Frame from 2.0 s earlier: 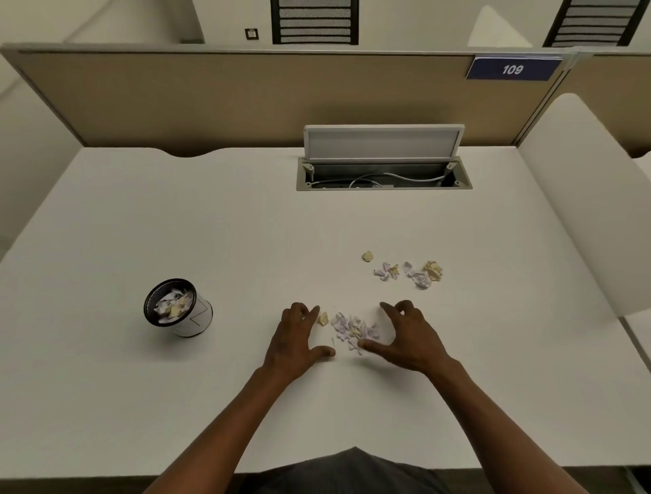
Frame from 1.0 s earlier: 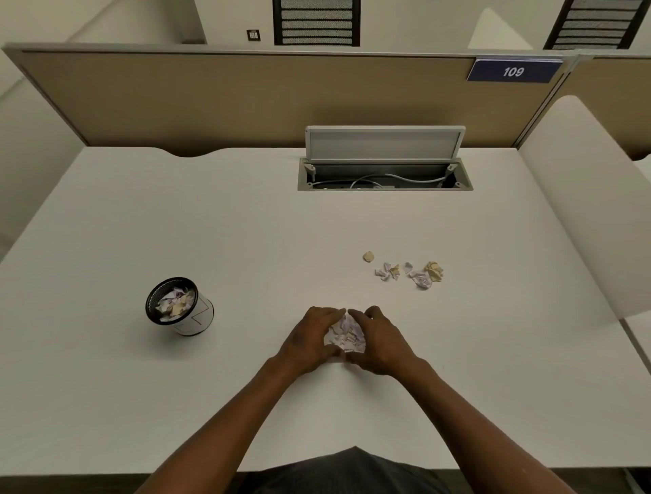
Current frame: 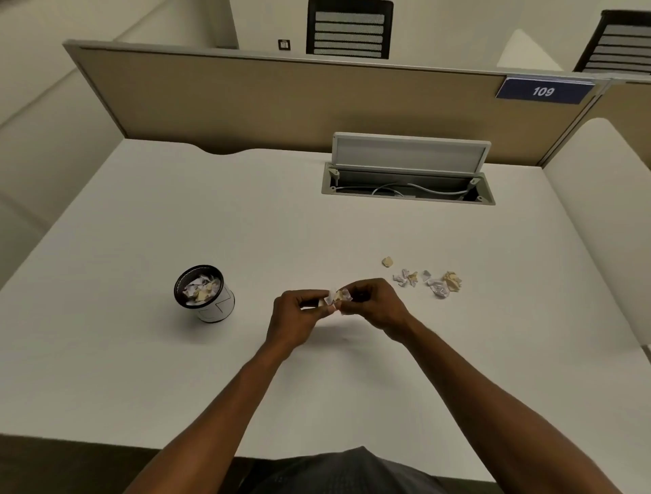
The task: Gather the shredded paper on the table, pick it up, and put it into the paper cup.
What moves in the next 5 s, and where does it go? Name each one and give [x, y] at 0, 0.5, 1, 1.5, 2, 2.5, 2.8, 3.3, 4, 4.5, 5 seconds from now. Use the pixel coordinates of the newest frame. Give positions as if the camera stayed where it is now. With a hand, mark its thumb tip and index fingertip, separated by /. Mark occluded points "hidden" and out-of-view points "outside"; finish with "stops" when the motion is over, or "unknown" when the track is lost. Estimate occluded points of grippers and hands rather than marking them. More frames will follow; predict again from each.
pile of white shredded paper: [337, 298] [243, 270] [195, 281] [197, 284] hidden hidden hidden hidden hidden hidden hidden
small white paper scrap: hidden [306, 313] [306, 313] [306, 313] [306, 313] [315, 316] [289, 315] [185, 290] hidden hidden hidden
tiny paper sliver: hidden [345, 340] [345, 340] [345, 340] [345, 340] [345, 339] [305, 319] [225, 281] hidden hidden hidden
left hand: [335, 307]/[331, 293] [243, 279]/[236, 265] [193, 296]/[184, 271] [216, 306]/[202, 281] [281, 317]/[283, 299] [308, 315]/[314, 314] [296, 313]/[298, 308] [193, 288]/[191, 278] [216, 298]/[214, 285] [321, 301]/[325, 289] [379, 297]/[379, 283]
right hand: [339, 308]/[335, 299] [249, 279]/[246, 271] [207, 282]/[207, 279] [235, 294]/[213, 280] [354, 308]/[354, 302] [347, 341]/[347, 337] [341, 339]/[341, 343] [230, 280]/[233, 286] [305, 343]/[298, 342] [429, 321]/[429, 308] [417, 323]/[410, 301]

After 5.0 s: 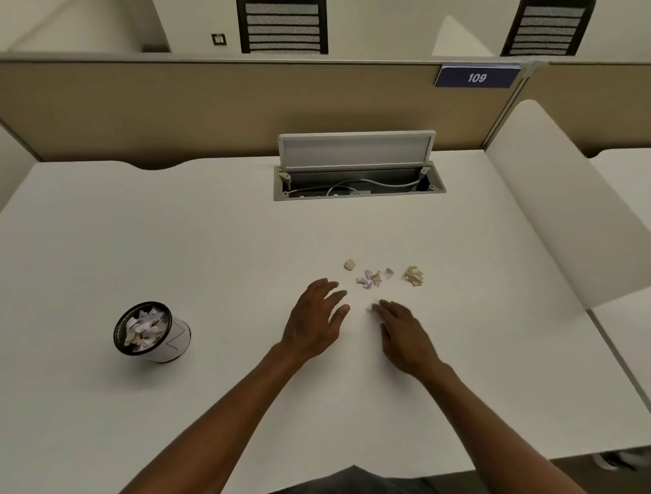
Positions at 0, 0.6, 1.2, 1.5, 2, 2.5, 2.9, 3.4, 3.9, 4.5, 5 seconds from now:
white and yellow paper scraps: [370, 278] [371, 294] [350, 311] [357, 323] [353, 322] [341, 327] [352, 331] [342, 328] [344, 334] [329, 336] [245, 301]
left hand: [344, 306]/[342, 291] [364, 314]/[368, 291] [335, 279]/[337, 262] [355, 280]/[356, 261] [327, 320]/[328, 296] [325, 347]/[312, 317] [336, 335]/[322, 302] [338, 343]/[322, 306] [335, 334]/[342, 324] [326, 338]/[327, 330] [238, 307]/[238, 298]
right hand: [386, 325]/[376, 303] [405, 277]/[395, 262] [368, 327]/[356, 304] [392, 322]/[383, 307] [379, 317]/[369, 301] [361, 325]/[354, 309] [385, 332]/[380, 315] [345, 341]/[356, 306] [339, 343]/[342, 328] [329, 341]/[332, 337] [241, 312]/[248, 305]

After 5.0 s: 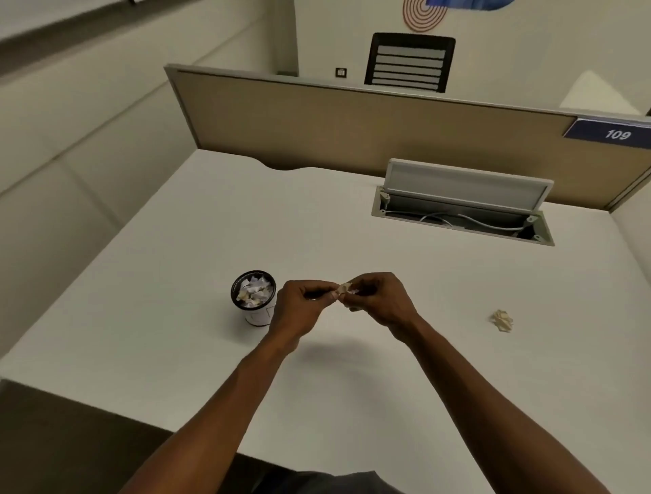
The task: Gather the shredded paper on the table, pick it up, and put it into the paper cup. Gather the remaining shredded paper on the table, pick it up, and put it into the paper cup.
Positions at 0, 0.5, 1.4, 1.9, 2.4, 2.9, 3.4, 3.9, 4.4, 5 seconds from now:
white and yellow paper scraps: [343, 290] [257, 279] hidden hidden hidden hidden hidden hidden hidden hidden
crumpled yellow paper: [501, 321] [501, 321] [501, 321] [501, 321] [501, 321] [486, 331] [470, 342] [467, 354] [464, 362] [458, 360]
left hand: [336, 294]/[339, 286] [252, 283]/[251, 274] [267, 308]/[259, 280] [336, 331]/[327, 301] [411, 362]/[409, 328] [423, 360]/[420, 327] [435, 357]/[431, 326] [462, 361]/[465, 334] [440, 363]/[437, 330] [450, 360]/[456, 361]
right hand: [339, 298]/[344, 294] [259, 283]/[262, 272] [263, 322]/[255, 283] [367, 346]/[371, 324] [472, 359]/[492, 334] [508, 339]/[502, 313] [507, 365]/[496, 333] [538, 407]/[527, 386] [475, 375]/[485, 339] [467, 365]/[458, 361]

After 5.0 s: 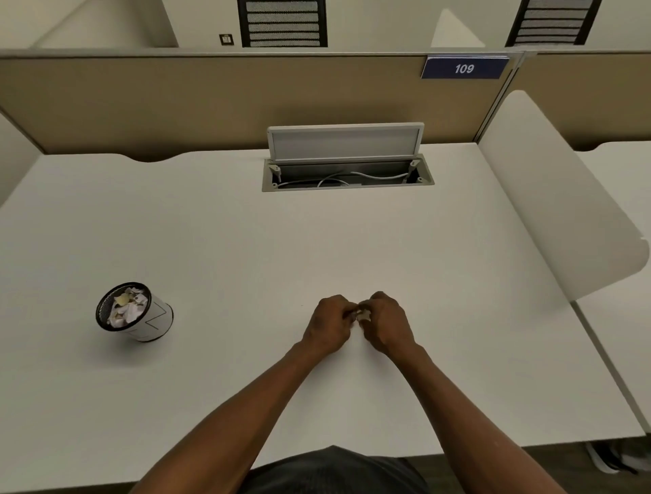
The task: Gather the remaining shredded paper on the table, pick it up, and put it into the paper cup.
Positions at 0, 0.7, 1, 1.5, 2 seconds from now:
crumpled yellow paper: [359, 314] [248, 300] [160, 294] [118, 302] [125, 302]
left hand: [351, 316]/[357, 316] [243, 298]/[246, 289] [153, 294]/[150, 284] [99, 305]/[92, 293] [129, 316]/[120, 293]
right hand: [365, 317]/[359, 314] [248, 306]/[246, 298] [158, 300]/[161, 294] [121, 297]/[122, 285] [131, 318]/[129, 284]

